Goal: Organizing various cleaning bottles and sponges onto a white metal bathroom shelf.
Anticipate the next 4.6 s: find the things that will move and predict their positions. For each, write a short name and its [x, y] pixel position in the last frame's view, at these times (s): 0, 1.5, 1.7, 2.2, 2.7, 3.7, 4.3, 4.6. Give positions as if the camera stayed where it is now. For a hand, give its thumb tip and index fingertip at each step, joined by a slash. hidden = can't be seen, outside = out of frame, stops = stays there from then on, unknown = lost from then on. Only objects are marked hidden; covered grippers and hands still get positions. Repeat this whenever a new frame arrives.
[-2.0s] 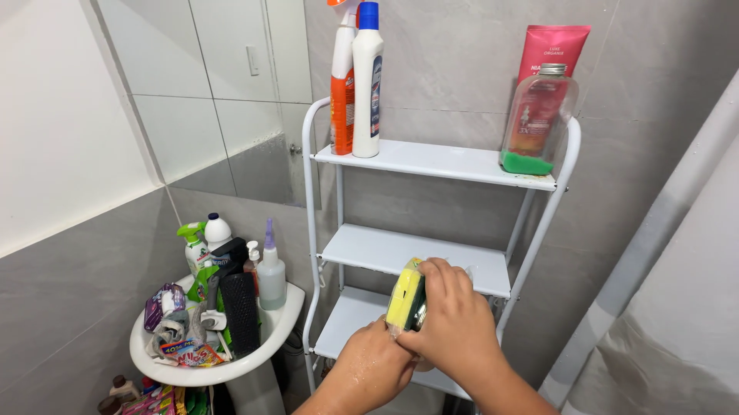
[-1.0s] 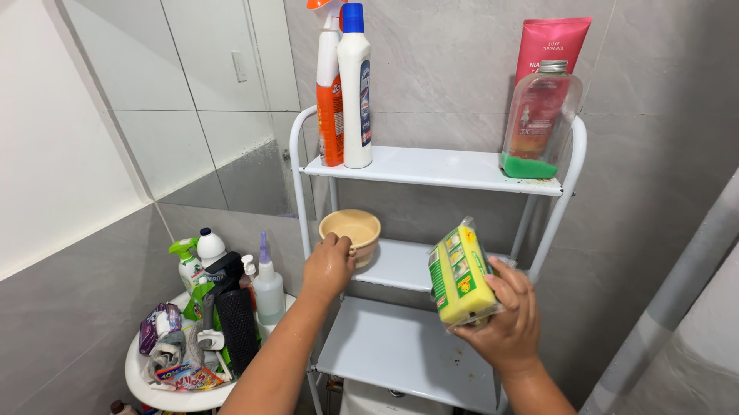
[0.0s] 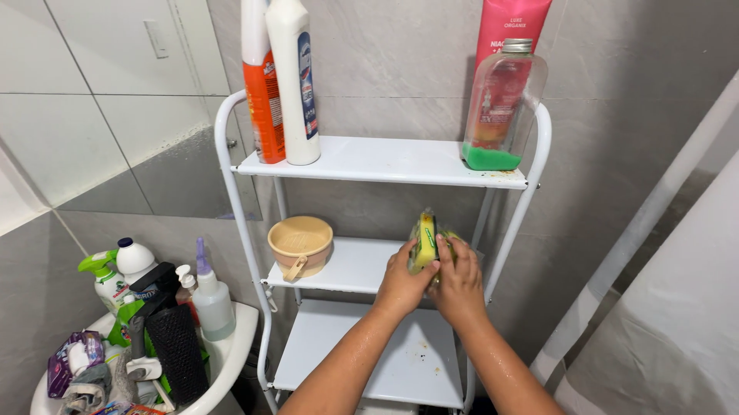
wrapped yellow-green sponges: [431, 242] [441, 241] [446, 241] [442, 237] [442, 235] [417, 266] [418, 129] [424, 131]
left hand: [437, 265]/[413, 240] [429, 267]/[435, 226] [431, 266]/[439, 227] [427, 263]/[434, 227] [443, 271]/[425, 220] [426, 315]/[396, 250] [423, 122]/[401, 101] [412, 94]/[434, 107]
right hand: [431, 281]/[439, 238] [460, 272]/[468, 251] [468, 256]/[473, 244] [462, 269]/[474, 244] [462, 261]/[477, 242] [453, 295]/[449, 271] [471, 124]/[455, 109] [459, 117]/[457, 107]

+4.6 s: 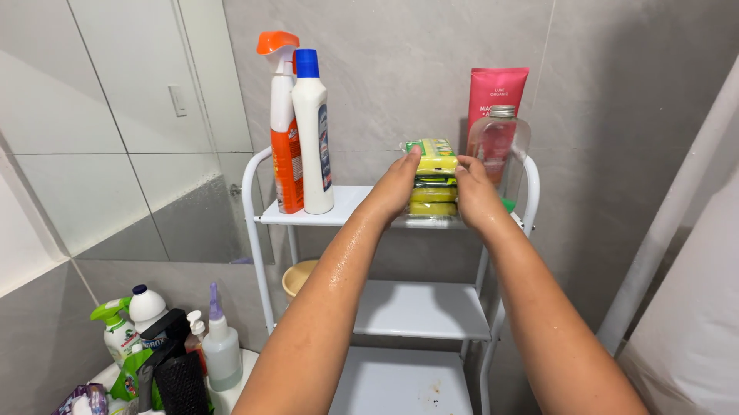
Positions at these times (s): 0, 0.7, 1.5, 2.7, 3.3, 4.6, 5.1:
wrapped yellow-green sponges: [432, 179] [441, 183] [445, 162] stops
clear bottle with green liquid: [499, 156] [499, 156] [482, 160] [396, 309] [430, 291] [456, 277] [464, 272]
pink tube: [495, 108] [495, 108] [471, 100] [473, 254] [452, 252] [462, 236] [462, 236]
left hand: [417, 145]/[436, 156] [428, 160]/[411, 148] [498, 156]/[462, 96] [380, 320]/[368, 265] [422, 299]/[424, 260] [452, 279]/[449, 245] [447, 290]/[437, 256]
right hand: [459, 165]/[456, 156] [508, 154]/[515, 139] [501, 85]/[498, 81] [491, 252]/[502, 231] [462, 246]/[467, 233] [446, 332]/[463, 300] [441, 336]/[449, 304]

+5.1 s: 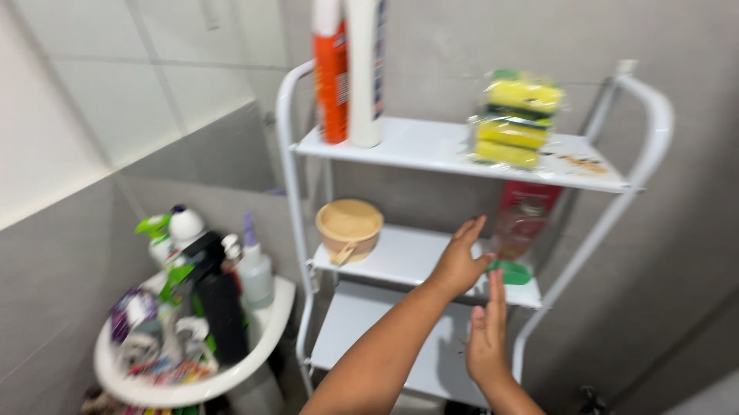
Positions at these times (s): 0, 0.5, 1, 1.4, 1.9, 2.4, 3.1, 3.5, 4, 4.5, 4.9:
black textured cylindrical holder: [224, 317] [224, 317] [224, 317] [224, 317] [224, 317] [226, 297] [236, 301] [244, 299] [273, 307] [278, 316] [259, 316]
white and gray brush: [192, 326] [192, 326] [192, 326] [192, 326] [192, 326] [192, 326] [192, 326] [192, 326] [246, 327] [249, 326] [238, 334]
colorful flat sachet: [165, 371] [165, 371] [165, 371] [165, 371] [184, 356] stops
left hand: [488, 255]/[482, 216] [367, 317]/[366, 313] [227, 371]/[235, 369] [176, 396]/[182, 387] [167, 407]/[172, 397] outside/[175, 406] [184, 413]/[184, 403] [192, 391]/[192, 383] [252, 346]/[247, 323] [263, 333]/[252, 323] [243, 328]/[238, 328]
right hand: [477, 306]/[490, 273] [385, 317]/[391, 281] [255, 368]/[262, 329] [209, 371]/[216, 343] [208, 357]/[215, 349] [237, 327]/[260, 299] [237, 330]/[269, 303] [242, 331]/[273, 302] [264, 344]/[296, 316] [271, 359]/[298, 326] [256, 359]/[282, 325]

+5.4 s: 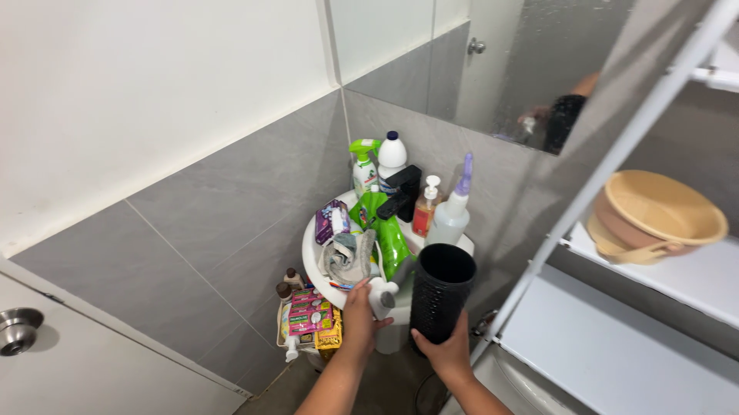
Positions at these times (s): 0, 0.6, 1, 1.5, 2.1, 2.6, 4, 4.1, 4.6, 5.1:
black textured cylindrical holder: [441, 294] [608, 365] [665, 364] [633, 359] [651, 363] [649, 352] [638, 367] stops
white and gray brush: [386, 292] [500, 363] [551, 338] [553, 334] [560, 334] [561, 332] [562, 344] stops
left hand: [368, 288]/[373, 278] [464, 345]/[486, 347] [520, 335]/[532, 334] [542, 335]/[523, 323] [561, 347]/[531, 326] [567, 351]/[542, 331] [361, 275]/[361, 268] [360, 269]/[357, 261] [352, 228]/[348, 225] [337, 218]/[336, 221]
right hand: [415, 330]/[448, 300] [546, 382]/[568, 362] [607, 388]/[646, 370] [590, 390]/[629, 364] [601, 389]/[641, 368] [601, 384]/[648, 364] [408, 354]/[404, 334] [405, 348]/[402, 329] [389, 304]/[389, 283] [401, 280]/[409, 259]

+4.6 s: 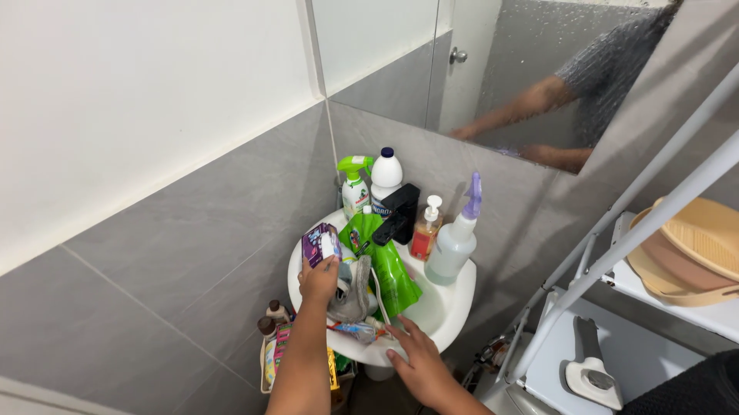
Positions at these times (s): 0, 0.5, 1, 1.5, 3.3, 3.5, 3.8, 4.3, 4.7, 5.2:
purple plastic packet: [321, 246] [324, 246] [317, 290] [340, 301] hidden outside outside hidden hidden hidden
left hand: [338, 259]/[333, 256] [320, 249]/[318, 250] [264, 314]/[304, 297] [288, 327]/[325, 312] unknown
right hand: [391, 356]/[389, 329] [401, 321]/[408, 295] [382, 281]/[409, 257] [392, 285]/[390, 275] unknown

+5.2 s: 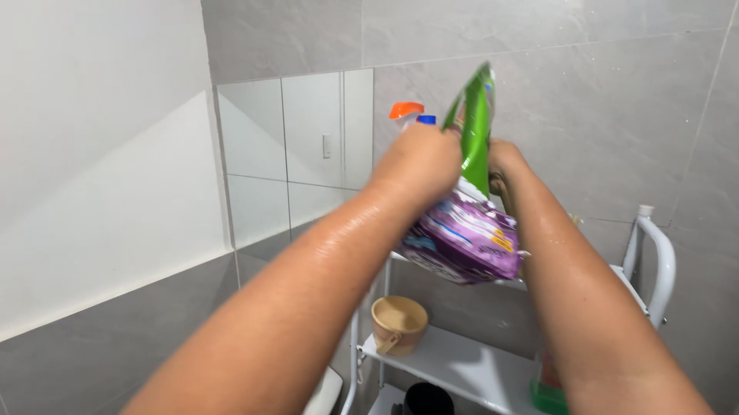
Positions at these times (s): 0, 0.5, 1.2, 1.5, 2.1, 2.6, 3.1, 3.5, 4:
wrapped yellow-green sponges: [498, 212] [498, 212] [536, 242] [535, 244] [546, 240] [539, 238] stops
purple plastic packet: [460, 239] [496, 244] [459, 331] [460, 332] [470, 313] [458, 304] [451, 307] [436, 279] [437, 258]
green refill pouch: [476, 138] [495, 161] [469, 197] [463, 203] [483, 193] [478, 192] [484, 190] [489, 191] [481, 181]
left hand: [456, 132]/[445, 154] [478, 156]/[473, 181] [456, 267]/[422, 243] [459, 270]/[430, 260] [470, 258]/[453, 266] [467, 260]/[451, 270] [483, 249]/[452, 265] [477, 210]/[460, 226] [463, 183]/[450, 193]
right hand: [475, 149]/[469, 149] [486, 161]/[478, 164] [517, 263]/[565, 208] [523, 277]/[575, 216] [561, 269]/[585, 224] [529, 255]/[535, 220] [474, 285]/[484, 280] [498, 276]/[489, 269] [492, 256]/[481, 261]

